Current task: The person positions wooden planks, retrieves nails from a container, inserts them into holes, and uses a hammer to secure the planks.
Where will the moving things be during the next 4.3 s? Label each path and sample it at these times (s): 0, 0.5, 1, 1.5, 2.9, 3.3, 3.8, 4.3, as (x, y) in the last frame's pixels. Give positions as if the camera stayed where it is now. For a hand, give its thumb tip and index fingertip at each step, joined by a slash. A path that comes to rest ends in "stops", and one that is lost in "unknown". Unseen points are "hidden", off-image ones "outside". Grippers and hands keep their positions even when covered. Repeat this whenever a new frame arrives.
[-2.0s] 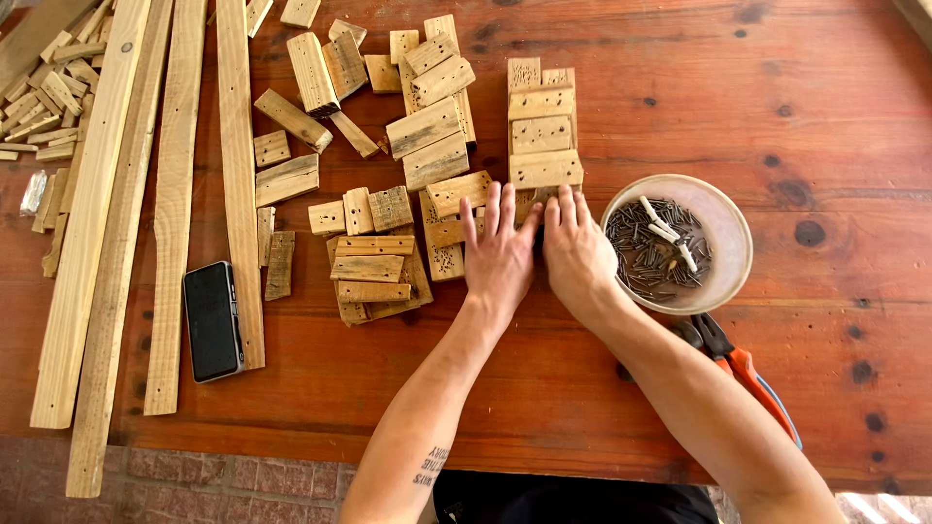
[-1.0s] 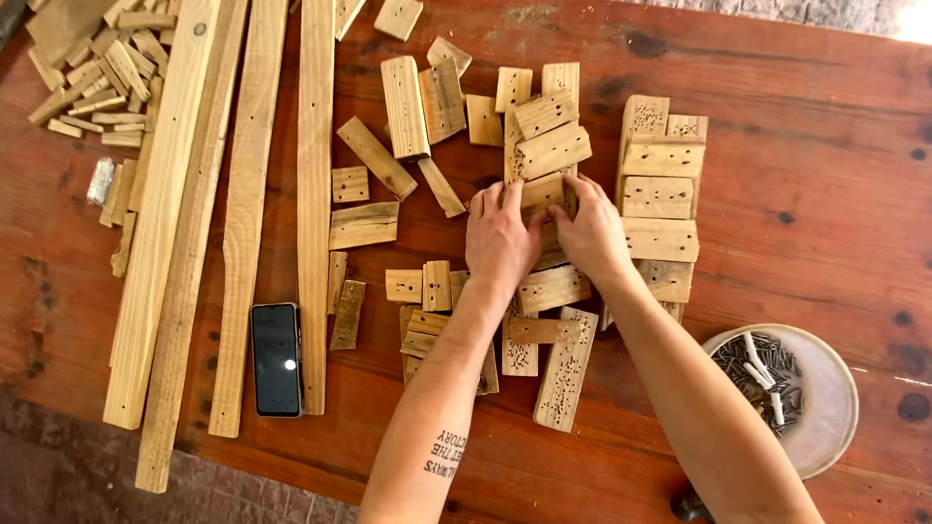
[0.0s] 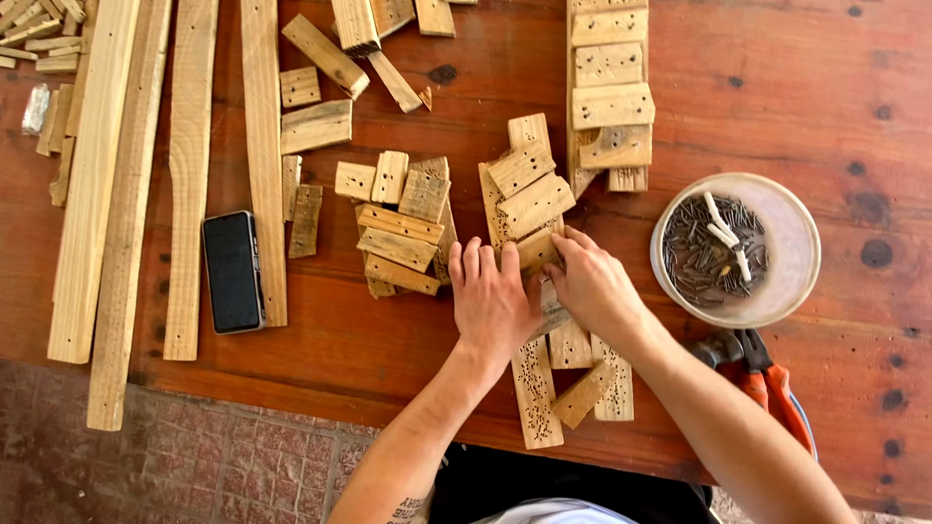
narrow brown wooden slat: (584, 393) (582, 409) (598, 411) (524, 404) (537, 390) (535, 390) (548, 388) (539, 377)
wide golden wooden slat: (569, 342) (569, 342) (569, 342) (573, 338) (580, 369) (579, 370) (589, 369) (589, 369)
grey-streaked wooden slat: (545, 301) (545, 310) (537, 320) (537, 320) (537, 320) (537, 320) (537, 320) (530, 311)
larger grey-streaked wooden slat: (536, 252) (520, 269) stops
long hole-riddled plank: (553, 247) (577, 279) stops
left hand: (539, 283)/(507, 247) (572, 380)/(549, 313) (588, 431)/(589, 405) (521, 420)/(517, 398) (533, 406)/(524, 392) (531, 409)/(522, 396) (567, 456)/(549, 408) (562, 435)/(558, 405)
right hand: (548, 269)/(554, 238) (571, 383)/(577, 317) (596, 368)/(609, 324) (580, 388)/(569, 340) (574, 392)/(599, 361) (596, 441)/(594, 375) (599, 331)/(589, 304) (565, 290)/(559, 255)

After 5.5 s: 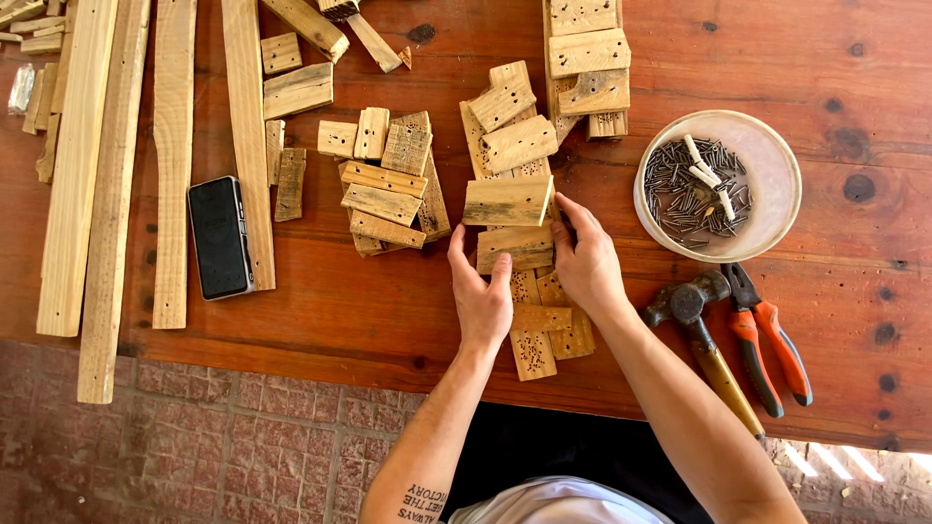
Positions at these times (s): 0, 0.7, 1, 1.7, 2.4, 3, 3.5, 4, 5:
narrow brown wooden slat: (539, 317) (539, 317) (539, 317) (573, 312) (542, 287) (563, 341) (579, 346) (589, 341) (585, 339)
wide golden wooden slat: (568, 326) (568, 326) (568, 326) (568, 326) (595, 308) (556, 287) stops
grey-streaked wooden slat: (515, 249) (546, 241) stops
left hand: (505, 256)/(458, 227) (539, 254)/(491, 216) (583, 392)/(546, 310) (560, 335)/(547, 294) (529, 307)/(513, 294) (550, 360)/(535, 347) (565, 365)/(555, 343) (567, 363)/(553, 332) (565, 359)/(548, 331)
right hand: (557, 222)/(557, 193) (587, 224)/(593, 190) (590, 235)/(596, 199) (616, 292)/(618, 256) (581, 350)/(607, 308) (596, 312)/(593, 299) (608, 355)/(605, 342) (672, 271)/(680, 240) (663, 248)/(660, 239)

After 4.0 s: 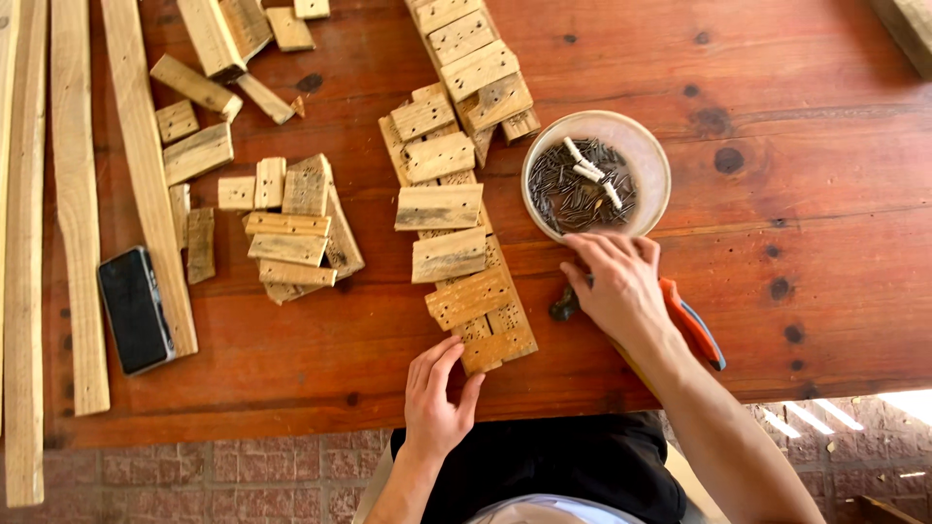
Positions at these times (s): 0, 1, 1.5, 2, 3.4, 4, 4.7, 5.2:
hammer with yellow handle: (597, 327) (597, 327) (597, 327) (597, 327) (600, 343) (616, 343) (576, 393) (583, 391)
left hand: (480, 373)/(462, 345) (483, 370)/(461, 345) (482, 370)/(459, 344) (482, 369)/(460, 342) (509, 349)/(506, 332) (511, 341)/(512, 338) (510, 344)/(510, 338) (503, 357)/(499, 344)
right hand: (565, 267)/(566, 236) (559, 246)/(557, 238) (555, 249)/(559, 244) (553, 241)/(559, 239) (572, 334)/(571, 326) (603, 357)/(618, 331) (588, 397)/(564, 388) (597, 396)/(570, 384)

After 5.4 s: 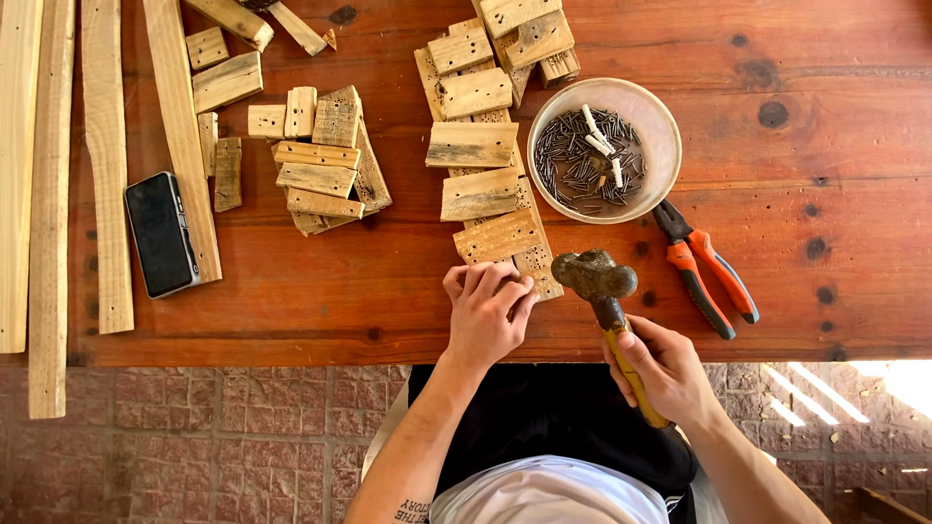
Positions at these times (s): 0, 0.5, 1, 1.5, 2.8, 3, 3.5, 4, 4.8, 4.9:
hammer with yellow handle: (619, 330) (615, 324) (620, 312) (648, 296) (654, 275) stops
narrow brown wooden slat: (539, 288) (541, 288) (544, 280) (552, 282) (532, 281) (531, 278) (535, 275) (533, 276) (514, 281) (509, 285)
left hand: (532, 291)/(531, 287) (533, 291)/(530, 287) (539, 278)/(528, 283) (552, 275)/(547, 280) (499, 281)/(467, 247) (501, 278)/(468, 244) (503, 278)/(469, 243) (501, 278)/(467, 242) (511, 298)/(503, 269) (511, 299)/(503, 272)
right hand: (629, 339)/(599, 330) (627, 335)/(598, 337) (624, 325)/(608, 325) (641, 312)/(642, 279) (595, 189)/(597, 184) (578, 184)/(576, 181) (558, 181)/(554, 163) (565, 163)/(568, 158) (532, 275)/(536, 268) (525, 279)/(527, 271)

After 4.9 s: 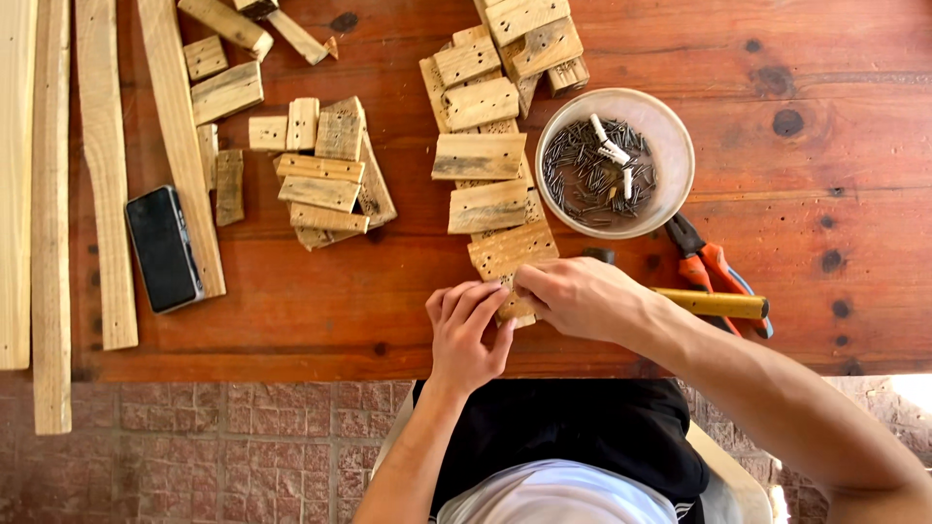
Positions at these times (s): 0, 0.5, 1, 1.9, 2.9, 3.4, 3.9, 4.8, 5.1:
hammer with yellow handle: (677, 301) (677, 301) (677, 301) (652, 301) (585, 325) (588, 323) (579, 327) (622, 327) (665, 318)
narrow brown wooden slat: (514, 306) hidden hidden (532, 302) (523, 311) (523, 307) (517, 308) (530, 302) (539, 304)
right hand: (530, 300)/(533, 291) (529, 306)/(512, 307) (527, 306)/(510, 306) (624, 327)/(627, 271) (576, 337)/(577, 340) (587, 328)/(578, 343) (573, 333)/(567, 347) (615, 349)/(615, 319) (656, 333)/(663, 307)

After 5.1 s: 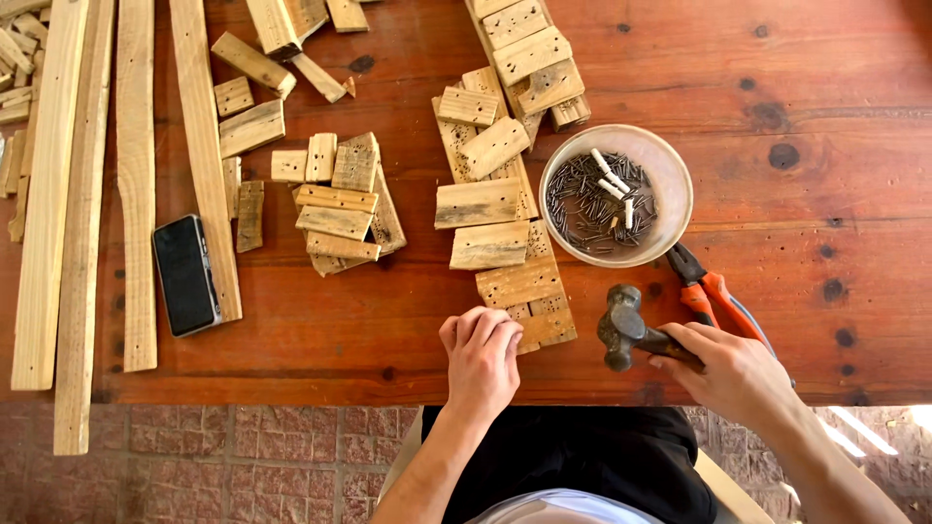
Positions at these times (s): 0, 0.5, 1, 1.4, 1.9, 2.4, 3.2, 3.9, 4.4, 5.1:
hammer with yellow handle: (667, 345) (673, 329) (681, 316) (681, 316) (681, 316) (681, 316) (681, 316) (681, 316) (680, 321) (656, 326)
wide golden wooden slat: (518, 282) (518, 282) (518, 282) (518, 282) (518, 282) (518, 282) (528, 286) (530, 291) (548, 287) (549, 289)
left hand: (515, 332)/(518, 335) (506, 325)/(486, 294) (512, 318)/(485, 289) (511, 318)/(487, 290) (513, 317)/(487, 289) (513, 314)/(489, 287) (511, 317)/(503, 294) (513, 320)/(499, 291) (555, 299)/(558, 282) (559, 294)/(553, 302)
right hand: (658, 360)/(665, 334) (642, 348)/(650, 313) (606, 223)/(613, 227) (593, 229)/(590, 218) (604, 214)/(598, 210) (605, 219)/(577, 209) (581, 280)/(571, 271) (576, 290)/(566, 286) (649, 331)/(647, 299) (634, 345)/(642, 347)

